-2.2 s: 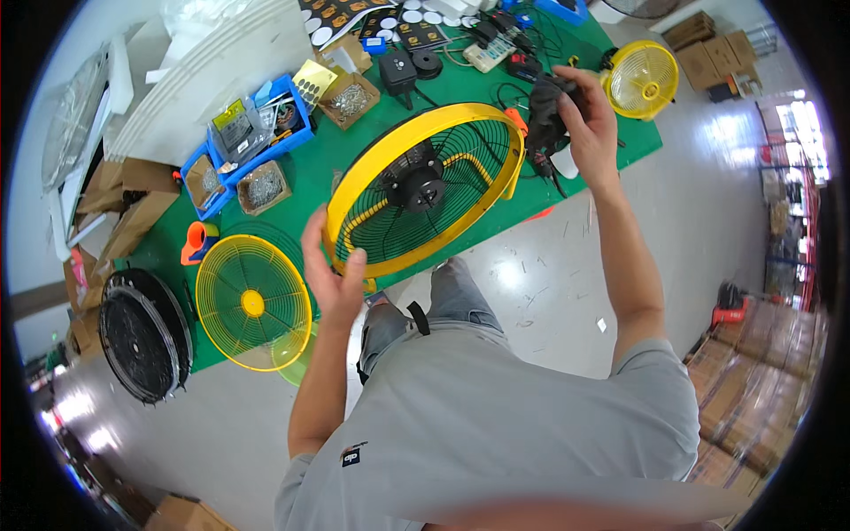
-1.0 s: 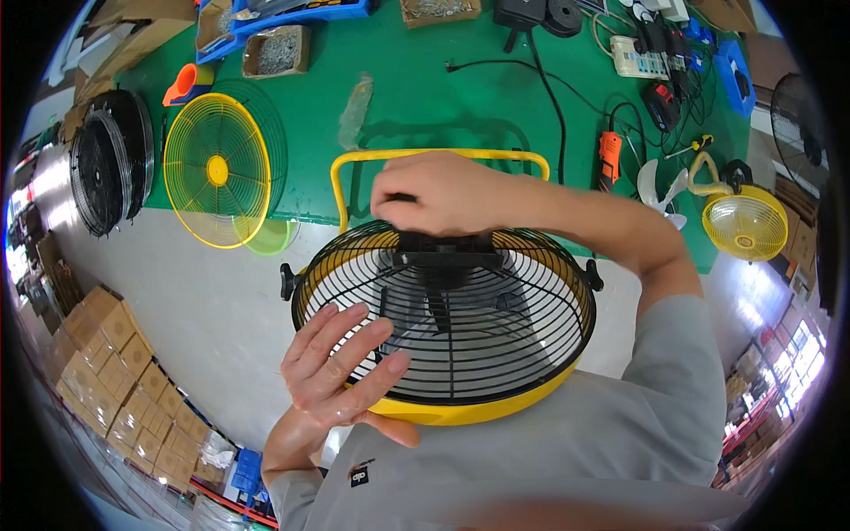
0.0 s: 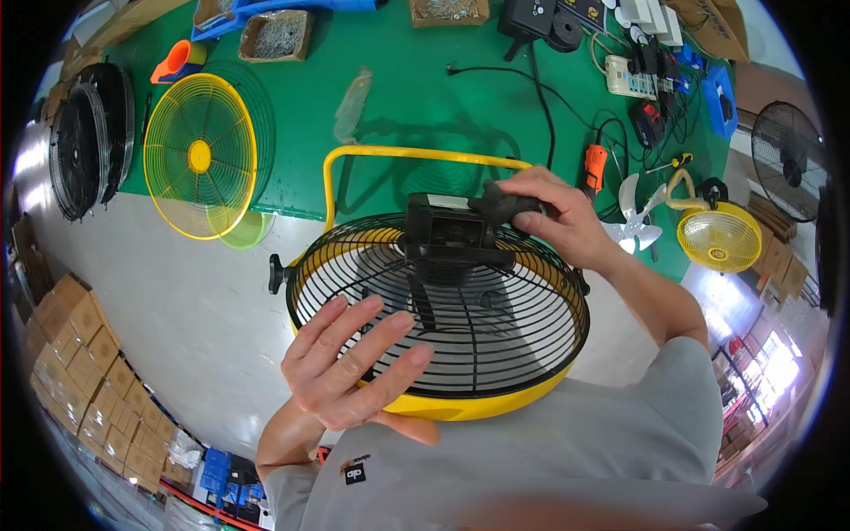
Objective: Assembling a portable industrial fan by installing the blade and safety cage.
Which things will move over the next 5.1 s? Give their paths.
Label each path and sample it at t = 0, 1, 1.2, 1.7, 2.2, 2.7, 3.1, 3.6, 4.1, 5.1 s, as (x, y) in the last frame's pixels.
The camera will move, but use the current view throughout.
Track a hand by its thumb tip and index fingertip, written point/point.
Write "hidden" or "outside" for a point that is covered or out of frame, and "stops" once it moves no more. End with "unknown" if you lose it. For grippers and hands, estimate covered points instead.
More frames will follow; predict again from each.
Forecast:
large yellow fan body with black rear cage: (438, 292) (464, 225) (478, 204) (454, 285) (455, 294) (452, 294) (468, 255) (460, 199) (454, 195) (454, 195)
dark gray rag: (502, 204) (536, 194) (552, 165) (465, 171) (453, 181) (443, 214) (554, 169) (672, 256) (307, 360) (290, 177)
left hand: (440, 430)/(420, 348) (466, 300)/(425, 202) (460, 252)/(414, 165) (446, 408)/(407, 302) (438, 429)/(396, 318) (441, 419)/(407, 319) (456, 334)/(410, 234) (438, 228)/(420, 145) (326, 276)/(339, 242) (310, 165)/(287, 137)
right hand: (518, 222)/(499, 189) (501, 171)/(505, 186) (513, 142)/(519, 158) (456, 203)/(450, 177) (456, 219)/(452, 182) (469, 206)/(443, 185) (583, 135)/(550, 138) (698, 255)/(710, 235) (408, 326)/(362, 307) (497, 330)/(494, 331)

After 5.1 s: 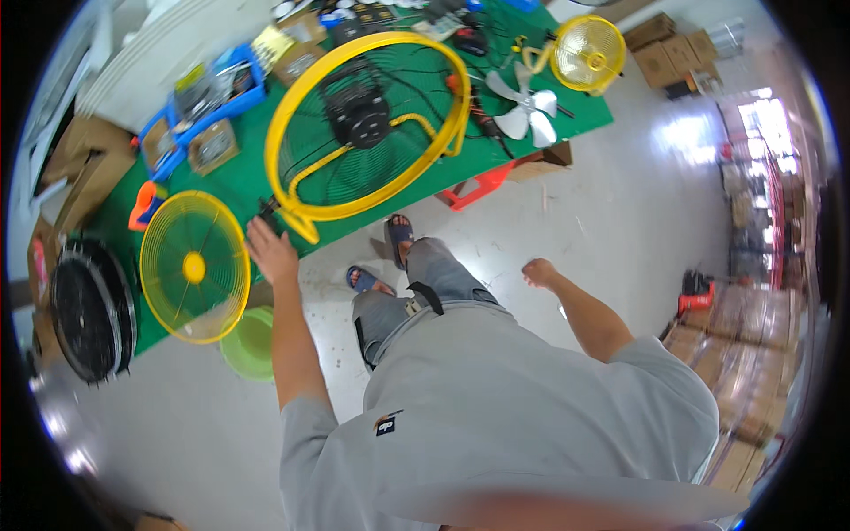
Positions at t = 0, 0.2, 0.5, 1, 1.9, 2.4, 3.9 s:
silver five-blade fan propeller: (526, 104) (526, 104) (526, 104) (509, 108) (514, 146) (431, 178) (383, 166)
left hand: (284, 234)/(255, 218) (283, 243)/(260, 225) (321, 344)/(316, 345) (339, 335)/(333, 334) (439, 223)/(434, 203) (395, 219)/(377, 201) (363, 188)/(361, 183)
right hand: (524, 274)/(524, 277) (507, 242)/(507, 248) (517, 147)/(521, 150) (506, 114)/(521, 120) (527, 159)/(529, 152) (440, 183)/(434, 177) (393, 185)/(384, 173)

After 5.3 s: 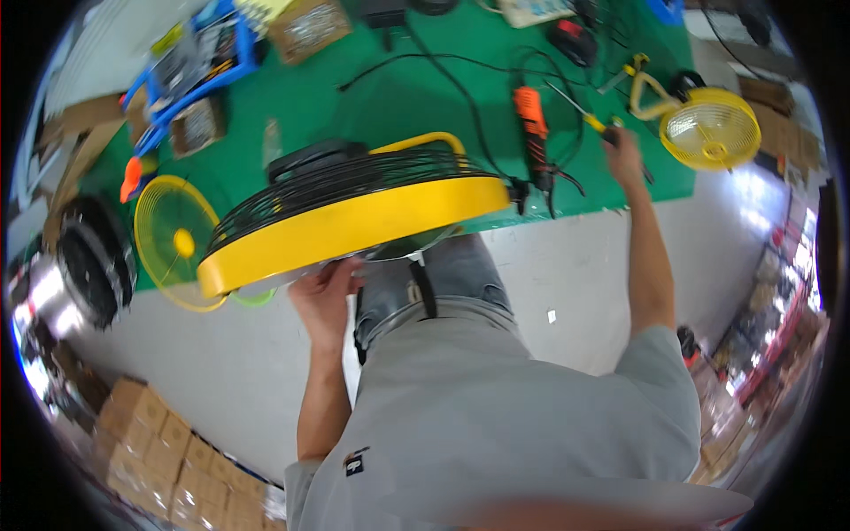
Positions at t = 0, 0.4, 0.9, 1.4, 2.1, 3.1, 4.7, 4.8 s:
silver five-blade fan propeller: (379, 252) (362, 253) (361, 248) (361, 247) (357, 248) (353, 250) (353, 233) (352, 234)
large yellow and black screwdriver: (592, 122) (769, 218) (310, 329) (301, 317) (264, 313) (203, 344) (281, 319) (279, 319)
left hand: (348, 261)/(348, 257) (354, 256)/(362, 259) (360, 253)/(364, 256) (364, 252)/(365, 255) (361, 250)/(364, 254) (362, 254)/(362, 256) (360, 233)/(365, 239) (359, 233)/(364, 238)
right hand: (604, 144)/(610, 128) (807, 239)/(804, 180) (401, 326)/(396, 320) (392, 313)/(370, 305) (366, 326)/(319, 299) (357, 337)/(327, 329) (402, 247)/(304, 299) (402, 244)/(305, 302)

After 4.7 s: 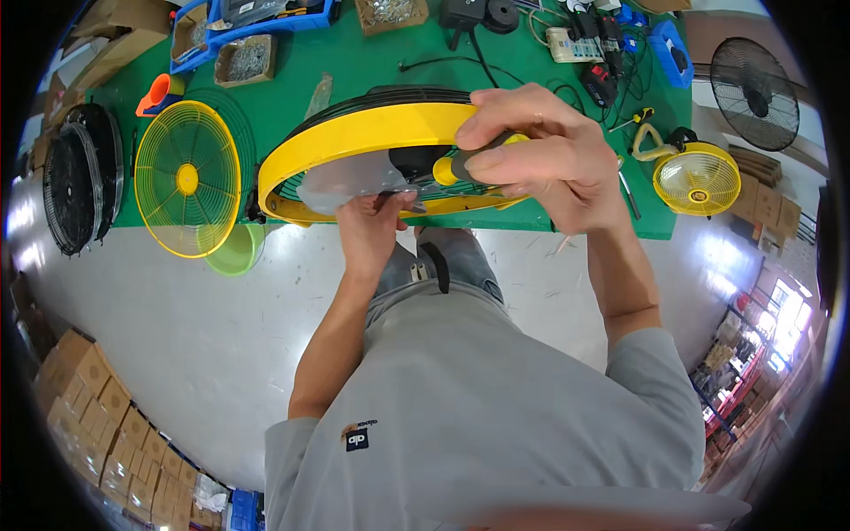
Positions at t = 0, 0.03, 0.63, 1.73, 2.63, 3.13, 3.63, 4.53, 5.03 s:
silver five-blade fan propeller: (398, 190) (398, 191) (399, 179) (398, 176) (367, 169) (361, 162) (361, 160) (380, 161) (384, 167)
large yellow and black screwdriver: (465, 165) (463, 165) (453, 171) (443, 176) (450, 152) (470, 180) (458, 133) (463, 168) (461, 154)
left hand: (408, 191)/(407, 200) (407, 190)/(407, 199) (411, 190)/(402, 198) (410, 188)/(408, 191) (397, 177)/(393, 186) (393, 171)/(388, 174) (391, 170)/(386, 174) (399, 174)/(397, 179) (404, 179)/(403, 184)
right hand: (517, 170)/(468, 166) (518, 168)/(468, 169) (494, 164)/(455, 142) (487, 170)/(443, 131) (422, 155)/(425, 91) (426, 183)/(446, 106) (422, 145)/(461, 86) (456, 167)/(440, 122) (461, 138)/(469, 92)

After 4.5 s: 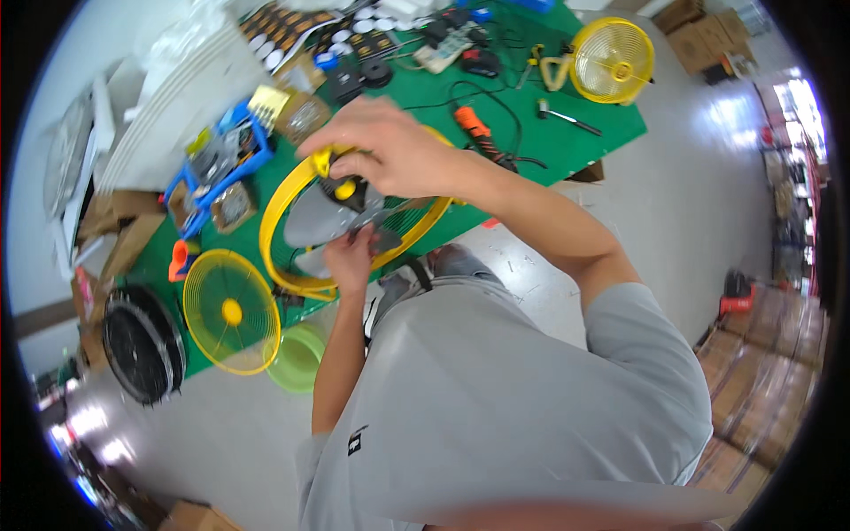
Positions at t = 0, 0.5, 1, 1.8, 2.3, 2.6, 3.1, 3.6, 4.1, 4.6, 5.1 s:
large yellow and black screwdriver: (339, 179) (353, 171) (351, 175) (357, 187) (365, 181) (368, 179) (363, 184) (368, 180) (469, 74) (563, 159) (547, 149)
left hand: (366, 227)/(368, 231) (369, 227)/(373, 232) (370, 227)/(372, 232) (372, 223)/(375, 231) (373, 222)/(375, 225) (377, 221)/(380, 224) (375, 223)/(378, 226) (377, 220)/(379, 225) (372, 223)/(373, 227) (282, 288)/(265, 275) (255, 222)/(260, 211)
right hand: (337, 182)/(307, 166) (336, 167)/(319, 143) (324, 177)/(313, 155) (300, 194)/(299, 197) (288, 127)/(289, 143) (298, 192)/(304, 202) (281, 180)/(285, 193) (284, 136)/(282, 145) outside (595, 166)/(590, 160) (564, 149)/(567, 153)

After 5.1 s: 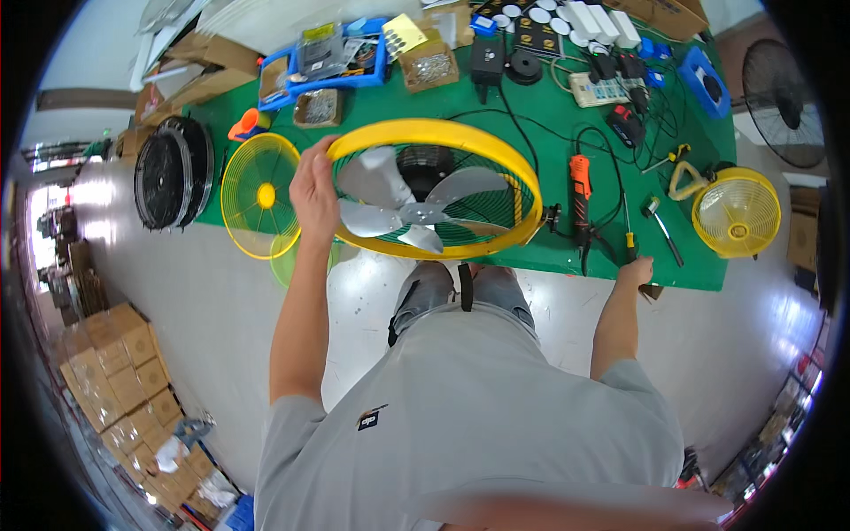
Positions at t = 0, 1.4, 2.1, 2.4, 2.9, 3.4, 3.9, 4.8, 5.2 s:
large yellow fan body with black rear cage: (428, 186) (426, 211) stops
round yellow front grille: (266, 195) (240, 199) (162, 193) (212, 147) (337, 72) (414, 163) (445, 193) (465, 191) (440, 140)
left hand: (320, 155)/(332, 143) (236, 230)/(233, 231) (43, 228)/(55, 215) (32, 180)/(42, 133) (218, 186)/(250, 152) (287, 162)/(290, 113) (362, 164)/(359, 117) (398, 143)/(390, 114) (366, 89)/(368, 65)
right hand: (643, 252)/(642, 257) (656, 301)/(665, 295) (84, 187)/(90, 163) (77, 112)/(104, 114) (588, 104)/(525, 79) (509, 266)/(542, 242) (488, 280)/(514, 271) (513, 269)/(539, 259) (473, 227)/(508, 229)

